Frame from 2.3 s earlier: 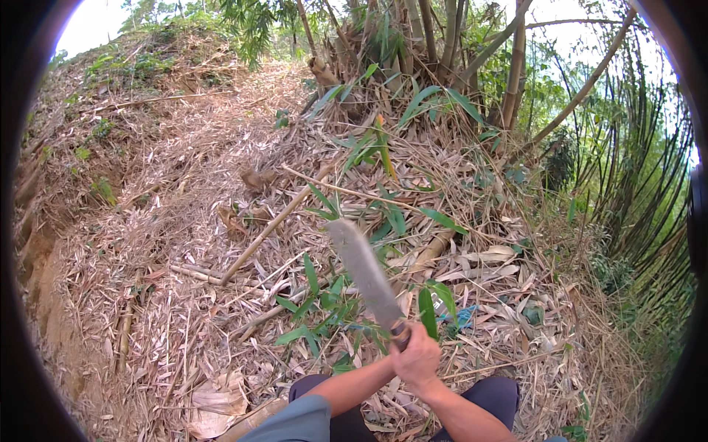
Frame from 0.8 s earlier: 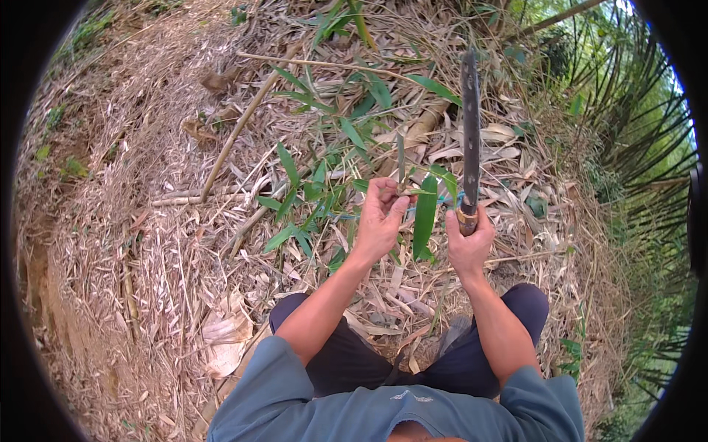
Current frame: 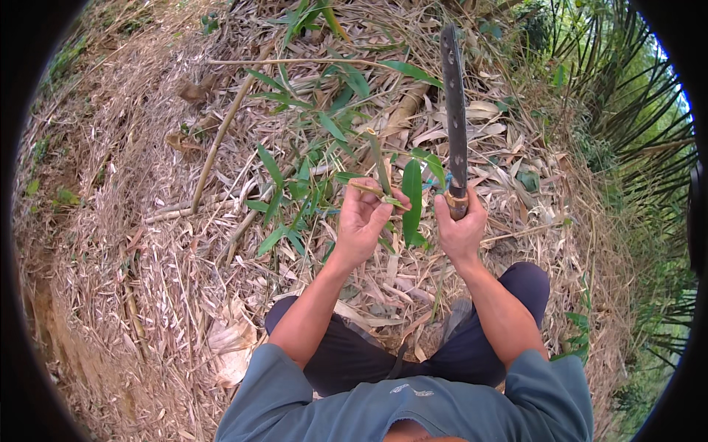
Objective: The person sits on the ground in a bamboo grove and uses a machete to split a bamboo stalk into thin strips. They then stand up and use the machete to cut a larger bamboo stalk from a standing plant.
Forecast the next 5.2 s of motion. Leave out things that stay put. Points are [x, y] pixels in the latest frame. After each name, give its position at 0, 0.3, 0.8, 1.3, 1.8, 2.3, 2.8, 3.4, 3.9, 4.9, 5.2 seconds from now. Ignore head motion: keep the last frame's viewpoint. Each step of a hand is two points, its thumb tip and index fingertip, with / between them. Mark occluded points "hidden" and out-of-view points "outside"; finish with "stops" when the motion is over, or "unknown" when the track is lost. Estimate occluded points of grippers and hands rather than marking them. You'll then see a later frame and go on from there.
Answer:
machete with wooden handle: [456, 127] [473, 127] [518, 166] [501, 218] [496, 229] [493, 231] [518, 168] [492, 148] [468, 154] [461, 146] [458, 146]
forked dry bamboo stick: [520, 232] [520, 232] [520, 232] [520, 232] [520, 232] [520, 232] [520, 232] [520, 232] [520, 232] [542, 227] [554, 211]
small leafy bamboo sprig: [383, 194] [311, 159] hidden hidden hidden hidden hidden hidden hidden hidden hidden
thin pale twig: hidden hidden hidden hidden [354, 312] [302, 281] [319, 230] hidden hidden hidden hidden
left hand: [389, 203]/[380, 185] [323, 176]/[311, 168] [289, 177]/[265, 163] [361, 271]/[357, 272] [333, 297]/[333, 302] [303, 276]/[306, 275] [324, 229]/[310, 222] [445, 249]/[441, 233] [486, 272]/[491, 268] [455, 234]/[451, 232] [456, 216]/[451, 223]
right hand: [436, 196]/[448, 198] [446, 192]/[455, 197] [486, 182]/[482, 192] [517, 181]/[510, 190] [522, 184]/[511, 193] [514, 184]/[505, 197] [491, 195]/[487, 205] [470, 211]/[478, 211] [458, 227]/[471, 217] [448, 221]/[461, 212] [446, 224]/[461, 215]

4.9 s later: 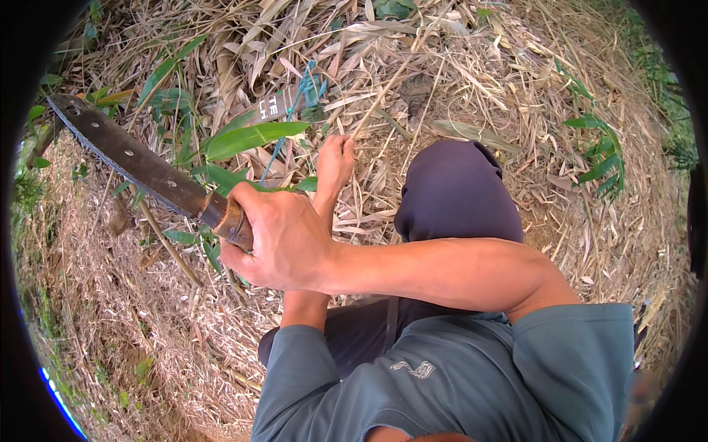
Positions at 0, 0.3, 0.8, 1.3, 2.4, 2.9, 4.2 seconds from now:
machete with wooden handle: [160, 180] [157, 187] [152, 192] [152, 198] [206, 155] [204, 163] [183, 179]
forked dry bamboo stick: [385, 91] [356, 69] [306, 78] [278, 82] [172, 225] [176, 235] [161, 303]
left hand: [350, 140]/[349, 139] [324, 132]/[331, 139] [266, 136]/[316, 142] [257, 142]/[301, 142] [207, 251]/[242, 235] [229, 257]/[262, 250] [231, 246]/[226, 244]
right hand: [231, 243]/[241, 210] [231, 247]/[242, 215] [230, 254]/[243, 226] [227, 250]/[239, 223] [229, 208]/[244, 197] [227, 211]/[237, 203] [222, 229]/[219, 215]

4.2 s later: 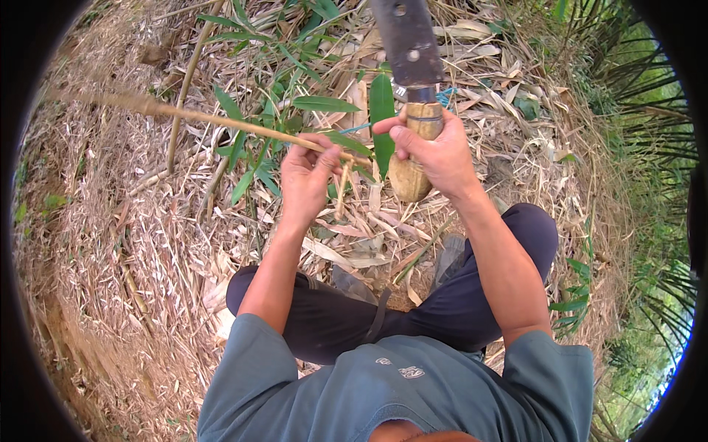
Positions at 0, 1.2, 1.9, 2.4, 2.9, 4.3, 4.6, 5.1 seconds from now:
machete with wooden handle: [415, 64] [434, 96] [268, 238] [280, 244] [239, 304] [272, 251] [241, 297] [282, 224]
forked dry bamboo stick: [221, 122] [251, 284] [280, 264] [279, 262] [277, 254] [278, 264] [278, 251] [270, 273]
left hand: [336, 149]/[331, 144] [263, 257]/[262, 257] [282, 271]/[284, 275] [280, 269]/[284, 273] [286, 274]/[290, 275] [276, 278]/[284, 284] [282, 281]/[290, 289] [267, 286]/[274, 294]
right hand: [394, 128]/[395, 116] [430, 182]/[435, 165] [301, 240]/[304, 225] [301, 247]/[299, 235] [266, 277]/[263, 269] [296, 255]/[296, 241] [275, 277]/[274, 267] [303, 249]/[310, 237]

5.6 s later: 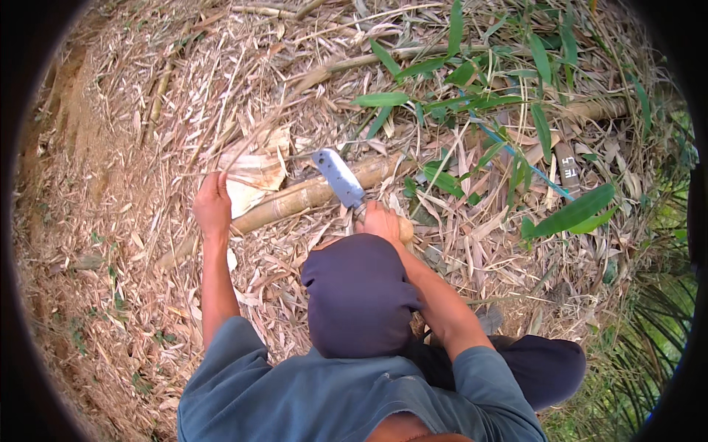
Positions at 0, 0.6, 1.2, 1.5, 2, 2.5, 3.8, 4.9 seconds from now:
machete with wooden handle: [350, 190] [423, 257] stops
forked dry bamboo stick: [234, 160] [472, 68] [438, 81] [439, 92] [430, 99] [527, 104] [559, 27] [510, 10]
left hand: [224, 174]/[221, 179] [428, 61]/[409, 56] [520, 101]/[500, 94] [520, 116]/[504, 106] [512, 105]/[489, 103] [545, 118]/[516, 105] [529, 59]/[535, 61] [518, 38]/[526, 38]
right hand: [359, 221]/[372, 203] [527, 99]/[532, 98] [547, 112]/[552, 117] [545, 125]/[548, 135] [529, 119]/[540, 123] [575, 138]/[578, 135] [582, 99]/[562, 101] [540, 95]/[524, 91]

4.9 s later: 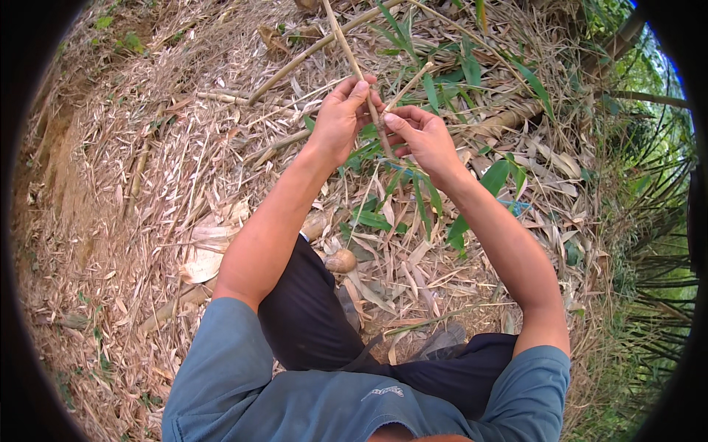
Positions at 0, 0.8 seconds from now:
forked dry bamboo stick: [354, 66] [360, 80]

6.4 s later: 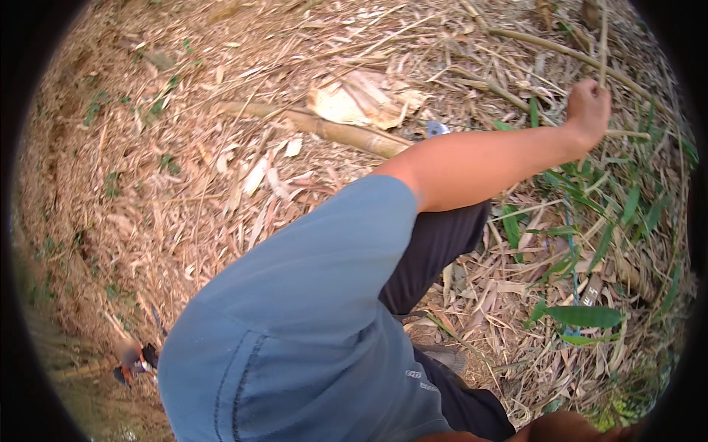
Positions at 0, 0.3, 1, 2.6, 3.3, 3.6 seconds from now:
machete with wooden handle: [437, 130] [437, 130] [437, 130] [473, 99] outside hidden
forked dry bamboo stick: [603, 61] [592, 72] [639, 163] hidden hidden hidden
left hand: [603, 92]/[605, 103] [596, 86]/[599, 92] [641, 182]/[637, 180] [609, 134]/[600, 147] [153, 239]/[158, 253] [139, 286]/[142, 303]

